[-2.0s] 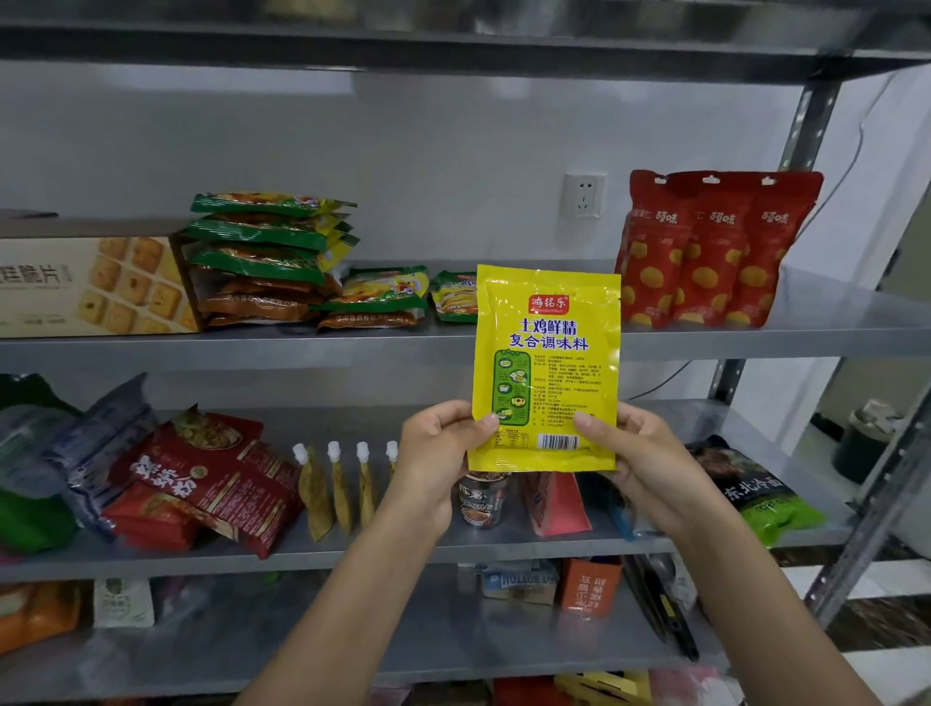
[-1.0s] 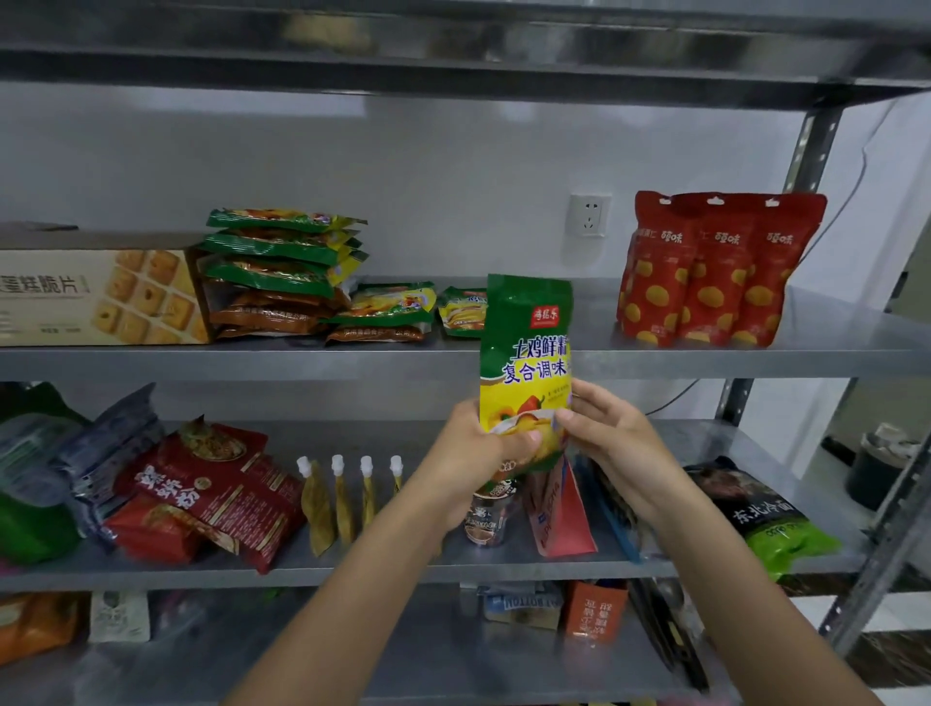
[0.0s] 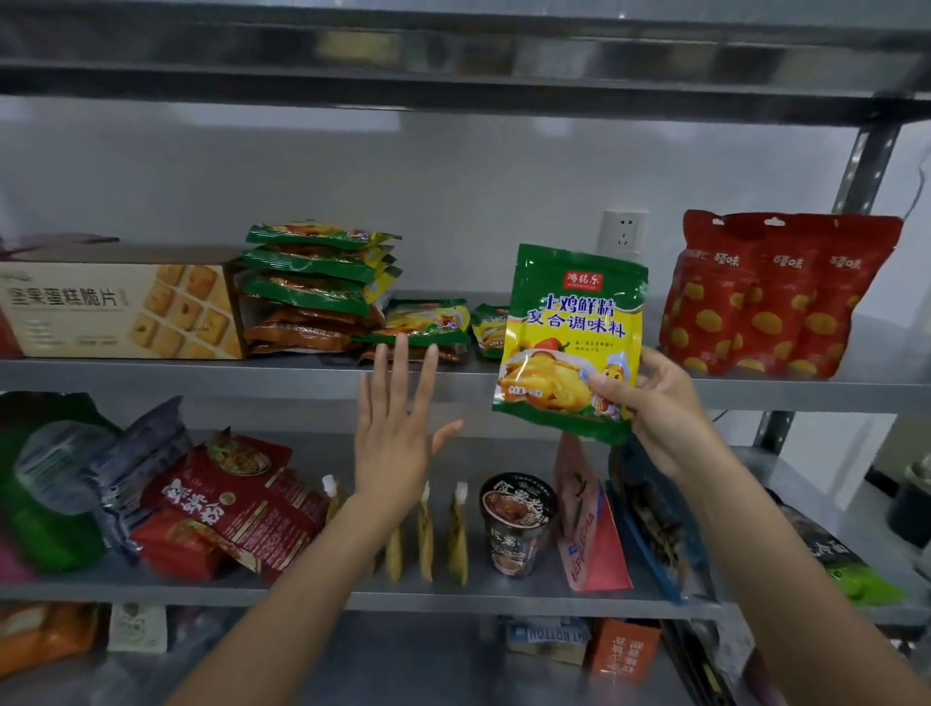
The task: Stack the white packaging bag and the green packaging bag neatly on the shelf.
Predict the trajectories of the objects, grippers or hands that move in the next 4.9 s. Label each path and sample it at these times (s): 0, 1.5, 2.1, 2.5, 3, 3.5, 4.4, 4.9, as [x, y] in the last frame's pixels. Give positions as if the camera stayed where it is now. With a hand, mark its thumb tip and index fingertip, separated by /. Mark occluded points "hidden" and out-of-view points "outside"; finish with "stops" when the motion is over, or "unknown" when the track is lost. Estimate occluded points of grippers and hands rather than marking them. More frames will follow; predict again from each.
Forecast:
green and yellow seasoning packet: [572, 342] [432, 311] stops
green and yellow seasoning packet: [492, 330] [492, 330] [547, 337] [600, 350] [571, 445] [578, 440] [590, 447] [571, 445]
left hand: [461, 417]/[425, 347] [443, 397]/[417, 338] [443, 399]/[416, 338] [474, 431]/[432, 368] [532, 439]/[532, 443] [538, 448]/[535, 440] [544, 482]/[543, 469] [524, 464]/[525, 456]
right hand: [584, 381]/[592, 351] [488, 283]/[530, 296] [538, 346]/[581, 330] [578, 391]/[619, 358] [564, 495]/[577, 450] [578, 512]/[577, 488] [606, 480]/[596, 460] [591, 506]/[576, 480]

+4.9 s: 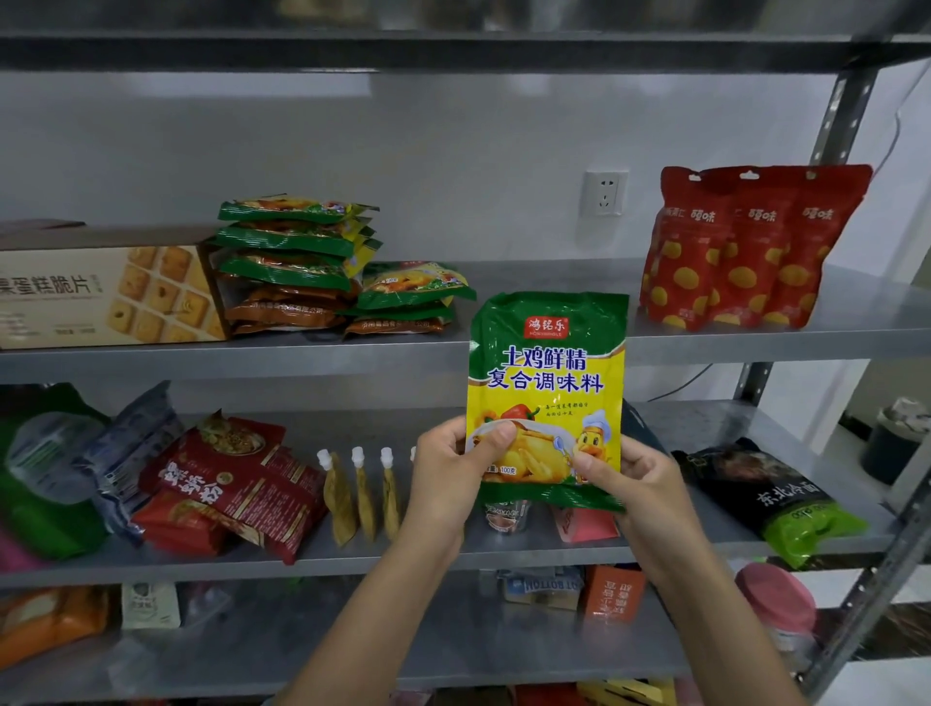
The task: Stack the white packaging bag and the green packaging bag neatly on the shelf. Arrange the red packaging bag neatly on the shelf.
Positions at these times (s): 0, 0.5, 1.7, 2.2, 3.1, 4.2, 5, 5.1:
green and yellow seasoning packet: [545, 399] [505, 366] [530, 422] [554, 394] [557, 375] [522, 294] [528, 302] [528, 302]
left hand: [510, 424]/[510, 417] [493, 391]/[518, 387] [480, 395]/[507, 404] [480, 396]/[457, 386] [530, 417]/[525, 403] [497, 426]/[459, 340] [531, 421]/[499, 350] [563, 424]/[535, 353]
right hand: [572, 458]/[559, 437] [528, 476]/[526, 421] [575, 496]/[557, 476] [578, 467]/[588, 477] [584, 422]/[576, 408] [532, 296]/[559, 312] [660, 313]/[731, 286] [670, 312]/[733, 287]

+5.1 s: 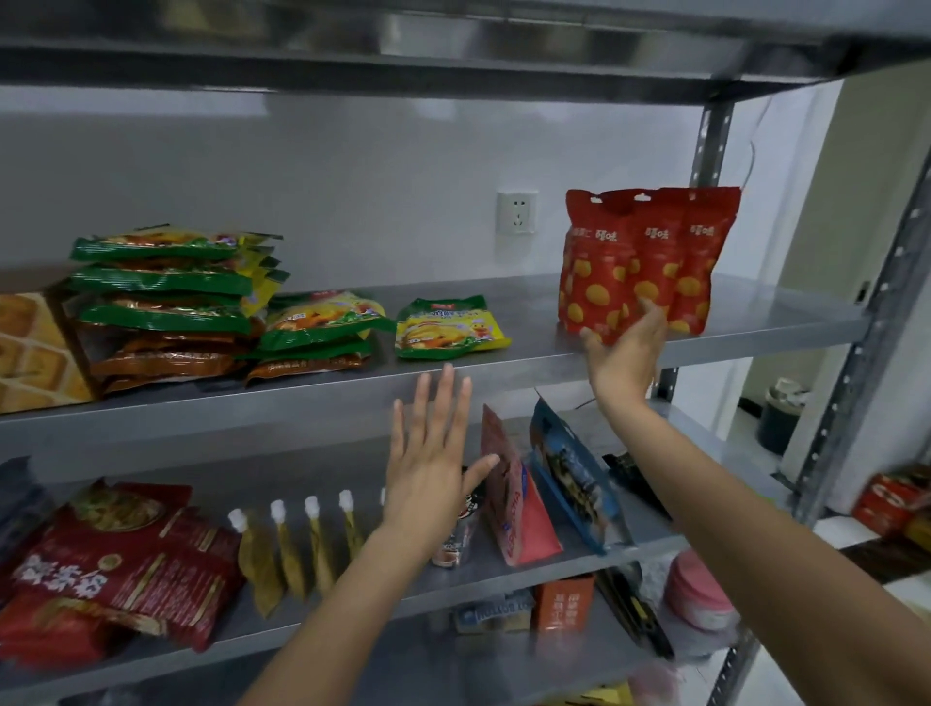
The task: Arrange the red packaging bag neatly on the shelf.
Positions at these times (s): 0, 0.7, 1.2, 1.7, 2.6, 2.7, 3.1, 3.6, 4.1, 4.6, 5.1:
red chestnut pouch: [598, 265] [588, 266] [610, 272] [670, 365] [685, 394] [687, 397] [705, 405] [736, 438] [752, 446] [740, 459] [732, 441]
left hand: [493, 452]/[459, 381] [602, 394]/[559, 325] [619, 388]/[561, 331] [646, 326]/[637, 324] [652, 329]/[655, 338] [654, 332]/[658, 341] [663, 334]/[667, 347] [699, 366]/[695, 372] [741, 477]/[708, 445] [720, 468]/[694, 455] [696, 452]/[702, 464]
right hand: [585, 328]/[637, 301] [569, 303]/[593, 290] [590, 315]/[595, 299] [659, 427]/[640, 388] [687, 471]/[655, 444] [692, 475]/[655, 447] [724, 484]/[672, 450] [768, 380]/[737, 381] [748, 370]/[740, 367] [789, 354]/[699, 373] [745, 372]/[715, 352]

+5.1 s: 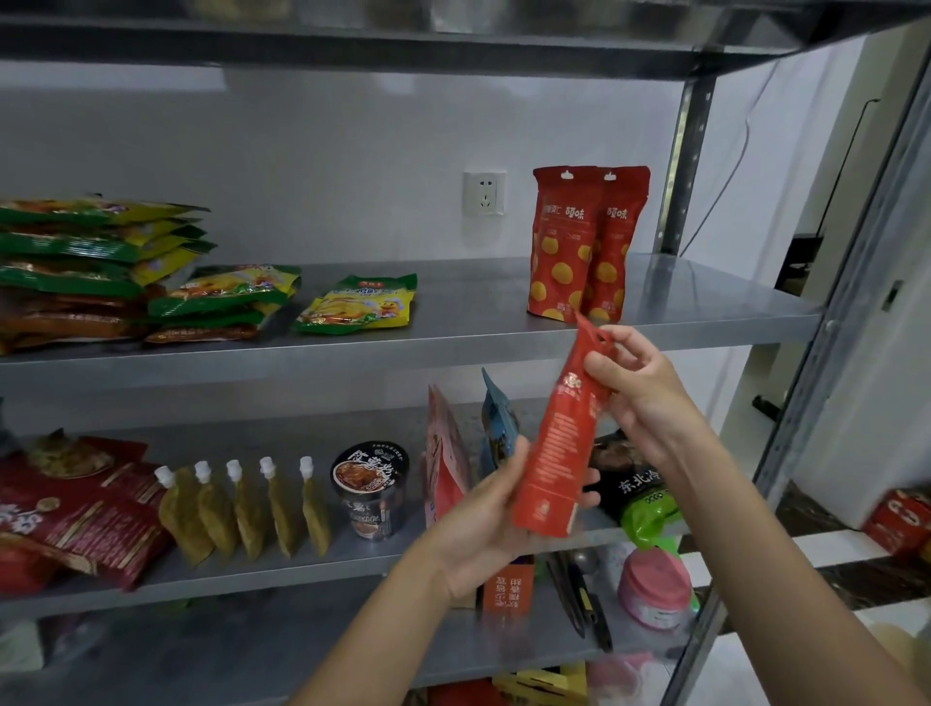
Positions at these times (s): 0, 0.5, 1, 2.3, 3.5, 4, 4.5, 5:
red chestnut pouch: [564, 429] [570, 415] [550, 402] [504, 363] [465, 249] stops
left hand: [538, 438]/[573, 453] [556, 477]/[548, 444] [557, 462]/[536, 438] [500, 418]/[487, 375] [453, 358]/[409, 306] [453, 356]/[408, 302] [428, 396]/[411, 320] [473, 398]/[415, 321]
right hand: [582, 359]/[586, 339] [578, 350]/[579, 331] [550, 337]/[548, 332] [519, 320]/[526, 317] [455, 241]/[474, 240] [458, 288]/[477, 290] [563, 292]/[597, 266] [559, 289]/[560, 289]

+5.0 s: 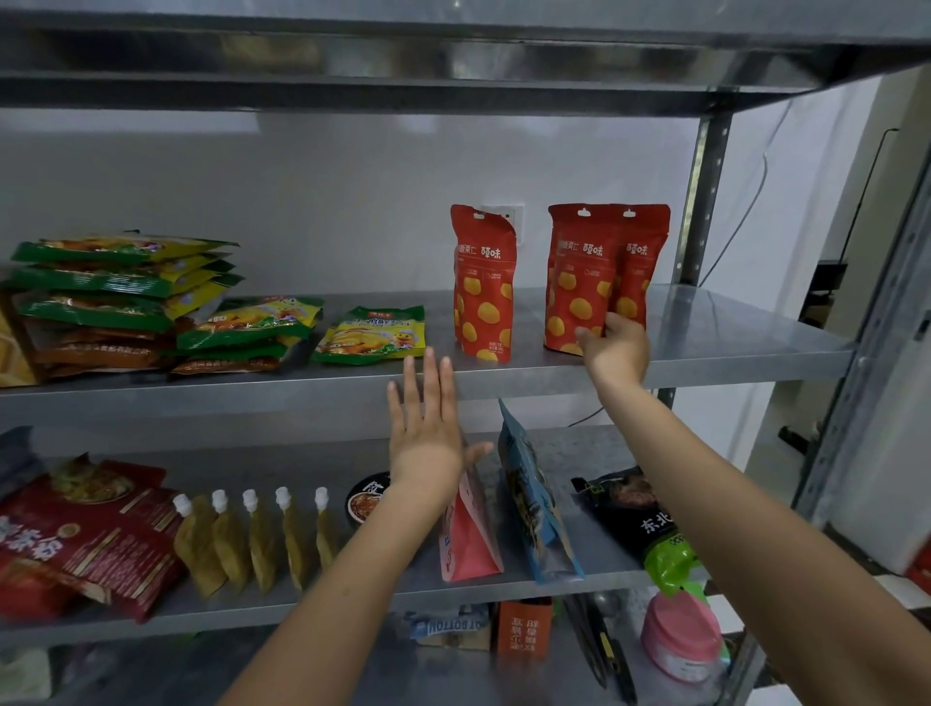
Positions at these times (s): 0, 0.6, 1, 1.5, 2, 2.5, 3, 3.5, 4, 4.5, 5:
red chestnut pouch: [580, 280] [602, 385] [558, 474] [555, 490] [524, 485] [537, 472] [537, 469] [535, 464] [531, 442] [560, 443] [569, 431]
left hand: [491, 432]/[434, 354] [540, 417]/[480, 359] [552, 441]/[553, 436] [554, 452]/[545, 448] [551, 474]/[524, 439] [555, 497]/[533, 465] [552, 489]/[533, 462] [540, 458]/[531, 452] [547, 429]/[551, 432] [554, 421]/[557, 425] [566, 465]/[555, 446]
right hand: [578, 323]/[579, 323] [606, 453]/[599, 431] [584, 536]/[566, 497] [559, 541]/[548, 509] [518, 559]/[522, 513] [535, 542]/[530, 504] [540, 522]/[536, 499] [551, 496]/[545, 475] [528, 507]/[553, 458] [565, 501]/[567, 484] [582, 480]/[571, 456]

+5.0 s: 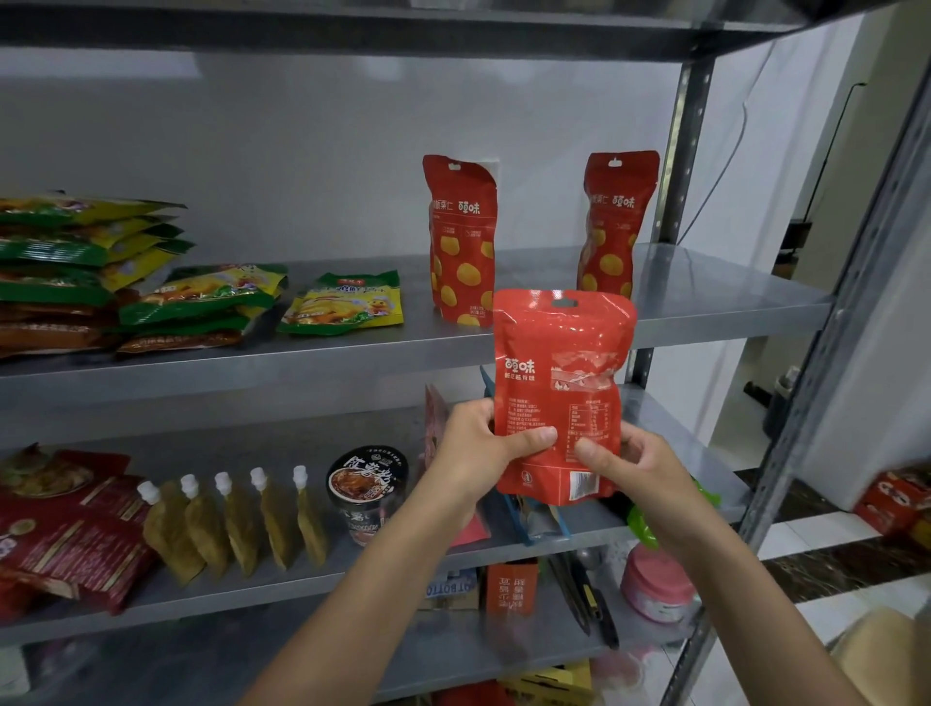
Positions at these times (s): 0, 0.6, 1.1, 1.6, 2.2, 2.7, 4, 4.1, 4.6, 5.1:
red chestnut pouch: [560, 396] [579, 398] [600, 389] [551, 383] [600, 331] [562, 227] [531, 241] stops
red chestnut pouch: [614, 233] [614, 233] [614, 233] [614, 233] [614, 233] [614, 233] [617, 232] [617, 232] [670, 264] [573, 451]
left hand: [557, 431]/[544, 411] [578, 459]/[555, 420] [603, 479]/[549, 380] [566, 443]/[552, 400] [508, 376]/[453, 309] [471, 388]/[431, 309] [490, 376]/[432, 315] [490, 378]/[433, 316] [498, 371]/[439, 317] [579, 436]/[557, 415]
right hand: [574, 446]/[561, 421] [587, 404]/[584, 388] [563, 400]/[589, 378] [571, 409]/[574, 386] [576, 360]/[590, 348] [540, 244]/[560, 241] [584, 270]/[612, 263] [590, 271]/[613, 267] [618, 317]/[631, 303] [565, 512]/[560, 472]

